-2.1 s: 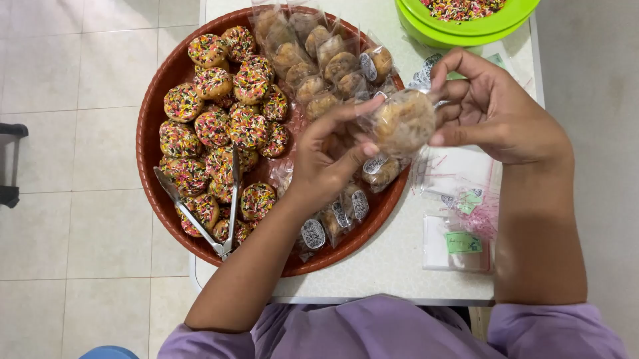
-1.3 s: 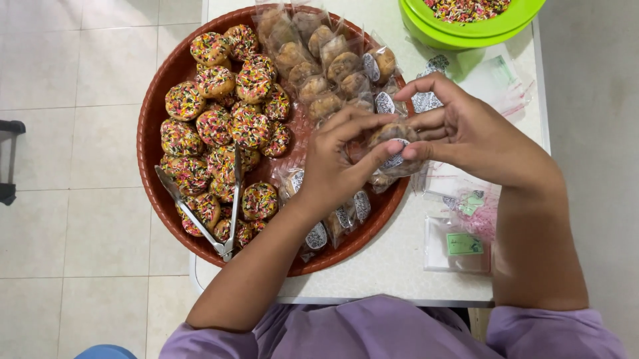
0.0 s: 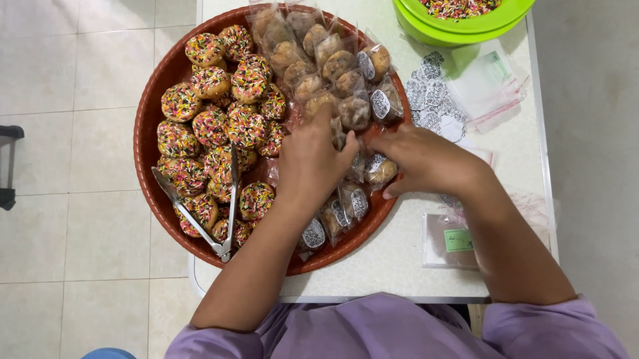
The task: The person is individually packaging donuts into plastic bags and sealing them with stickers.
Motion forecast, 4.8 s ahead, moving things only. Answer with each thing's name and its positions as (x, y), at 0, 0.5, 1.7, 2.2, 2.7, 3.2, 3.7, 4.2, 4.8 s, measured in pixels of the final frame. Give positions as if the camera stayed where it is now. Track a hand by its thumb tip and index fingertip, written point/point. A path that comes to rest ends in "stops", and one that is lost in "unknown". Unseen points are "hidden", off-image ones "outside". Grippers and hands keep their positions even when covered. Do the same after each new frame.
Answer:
bagged donut with label: (379, 170) (381, 149) (368, 164) stops
bagged brown donut: (354, 112) (354, 112) (363, 101) (386, 143) (383, 138) (383, 138) (389, 147) (393, 158) (390, 151)
black-and-white oval sticker: hidden hidden hidden hidden hidden (439, 98) (427, 98) (404, 160) (392, 162)
left hand: (349, 141)/(335, 121) (347, 145)/(322, 112) (374, 128)/(339, 94) (401, 161)/(388, 140) (394, 154)/(381, 125) (395, 155)/(379, 124) (399, 164)/(386, 148) (401, 178)/(394, 148) (399, 166)/(394, 150)
right hand: (384, 199)/(369, 149) (379, 163)/(380, 132) (388, 92)/(387, 87) (429, 92)/(437, 88) (432, 107)/(435, 85) (436, 103)/(441, 96) (435, 102)/(442, 95) (421, 164)/(419, 156) (419, 165)/(412, 159)

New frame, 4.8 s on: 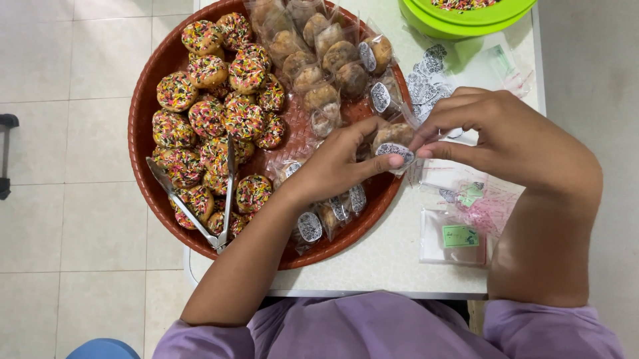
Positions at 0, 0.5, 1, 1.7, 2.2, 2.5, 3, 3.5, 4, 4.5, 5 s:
bagged brown donut: (393, 143) (392, 132) (396, 137) (388, 131) (384, 128) (381, 131) (380, 132) (388, 142) (388, 149) (389, 147) (375, 121)
thin clear peel-off strip: hidden hidden hidden hidden hidden hidden hidden hidden hidden (407, 137) (452, 89)
left hand: (401, 158)/(396, 142) (400, 146)/(393, 122) (379, 123)/(382, 119) (383, 127)/(380, 122) (377, 123)/(377, 118) (375, 124)/(374, 121) (376, 127)/(371, 126) (391, 140)/(383, 135) (391, 140)/(386, 139) (390, 139)/(386, 140) (358, 121)/(357, 122)
right hand: (422, 158)/(415, 152) (419, 129)/(427, 128) (418, 131)/(427, 129) (390, 143)/(389, 120) (375, 139)/(384, 124) (370, 134)/(384, 122) (377, 135)/(393, 136) (391, 129)/(410, 138) (394, 131)/(413, 141) (400, 128)/(414, 137) (481, 70)/(494, 72)

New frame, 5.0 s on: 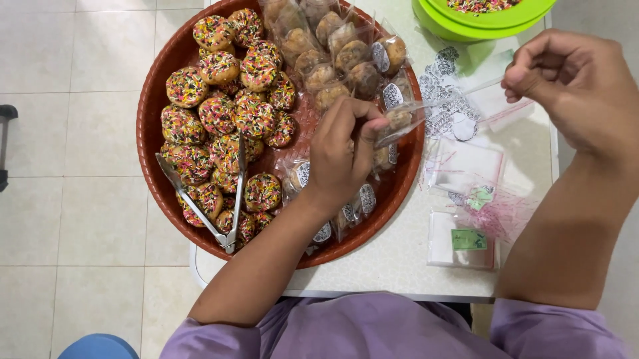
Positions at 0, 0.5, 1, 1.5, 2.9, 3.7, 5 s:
bagged brown donut: (395, 122) (396, 122) (395, 121) (388, 120) (385, 104) (386, 102) (376, 88)
black-and-white oval sticker: hidden hidden hidden (390, 134) (390, 119) (387, 115) hidden
thin clear peel-off strip: (469, 91) (448, 154) (461, 122) hidden hidden hidden hidden
left hand: (380, 121)/(376, 122) (380, 120)/(375, 122) (380, 121)/(375, 122) (361, 107)/(363, 113) (354, 102)/(353, 94) (358, 97)/(359, 99) (354, 95)/(353, 107)
right hand: (501, 73)/(514, 75) (461, 141)/(459, 145) (480, 124)/(454, 133) (431, 108)/(421, 98) (411, 77)/(414, 84) (412, 80)/(410, 85) (407, 78)/(400, 89)

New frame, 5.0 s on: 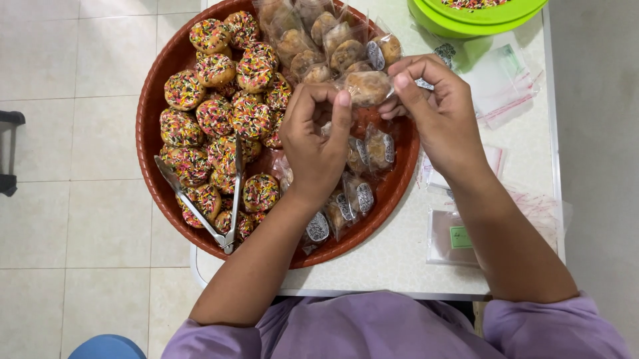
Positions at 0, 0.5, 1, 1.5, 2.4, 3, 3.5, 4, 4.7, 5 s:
bagged brown donut: (365, 88) (365, 84) (362, 79) (366, 83) (409, 107) (407, 101) (406, 103) (403, 128) (410, 130) (404, 133)
black-and-white oval sticker: hidden hidden hidden hidden (400, 93) (412, 111) (413, 111) (405, 132) (413, 133) (405, 138)
left hand: (342, 95)/(342, 107) (340, 96)/(338, 108) (334, 101)/(334, 114) (339, 107)/(331, 120) (369, 123)/(379, 113) (375, 116)/(370, 98) (362, 112)/(369, 129) (378, 114)/(381, 102) (360, 101)/(358, 103) (380, 116)/(375, 122)
right hand: (396, 77)/(390, 88) (398, 77)/(392, 86) (399, 85)/(397, 94) (393, 95)/(405, 107) (437, 64)/(403, 83) (416, 120)/(425, 56) (416, 116)/(422, 61) (403, 131)/(403, 84) (411, 132)/(406, 86) (407, 137)/(396, 94)

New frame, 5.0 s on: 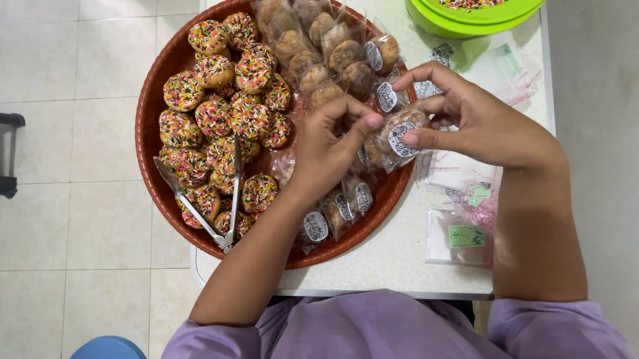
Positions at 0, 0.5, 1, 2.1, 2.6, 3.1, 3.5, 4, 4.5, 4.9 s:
bagged brown donut: (402, 134) (449, 65) (397, 86) (395, 96) hidden hidden hidden hidden (393, 92) (393, 92)
bagged white-glazed donut: hidden hidden (340, 116) (348, 102) (361, 116) (374, 104) (366, 102) (364, 103) (386, 120) (400, 140)
black-and-white oval sticker: (403, 139) (446, 74) (389, 92) (388, 96) hidden hidden hidden hidden (387, 94) (387, 94)
black-and-white oval sticker: hidden hidden hidden hidden hidden hidden hidden (457, 83) (496, 57) (437, 104)
left hand: (378, 117)/(373, 123) (359, 106)/(357, 97) (346, 109)/(341, 94) (321, 116)/(335, 92) (336, 92)/(341, 84) (382, 115)/(371, 97) (369, 105)/(364, 94) (366, 103)/(367, 93) (396, 142)/(388, 112) (407, 169)/(406, 127)
right hand: (405, 138)/(395, 95) (444, 71)/(454, 37) (398, 96)/(409, 74) (380, 96)/(383, 79) (367, 134)/(364, 97) (453, 65)/(460, 48) (431, 99)/(441, 74) (448, 89)/(447, 84) (495, 59)/(503, 35) (443, 99)/(450, 85)

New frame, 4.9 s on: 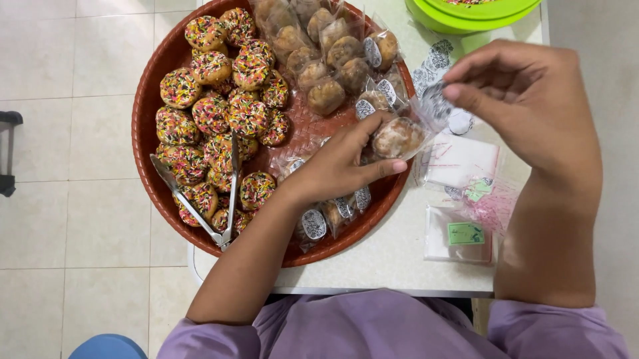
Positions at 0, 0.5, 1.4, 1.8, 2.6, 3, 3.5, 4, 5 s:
bagged white-glazed donut: (398, 138) (398, 144) (393, 133) (391, 129) (391, 131) (393, 125) (398, 125) (395, 126) (382, 133)
black-and-white oval sticker: (435, 101) (440, 100) (403, 129) (400, 123) (393, 135) (385, 134) (395, 137) (392, 141) (379, 139)
left hand: (405, 167)/(404, 124) (403, 175)/(396, 117) (402, 159)/(400, 117) (404, 155)/(400, 113) (404, 157)/(400, 116) (400, 146)/(399, 101) (380, 113)/(383, 96) (380, 112)/(372, 110) (380, 123)/(376, 120)
right hand: (441, 96)/(449, 81) (443, 89)/(459, 76) (454, 93)/(427, 102) (423, 126)/(413, 110) (417, 142)/(399, 120) (429, 120)/(428, 105) (423, 110)/(426, 112) (417, 112)/(424, 113) (383, 127)/(386, 119)

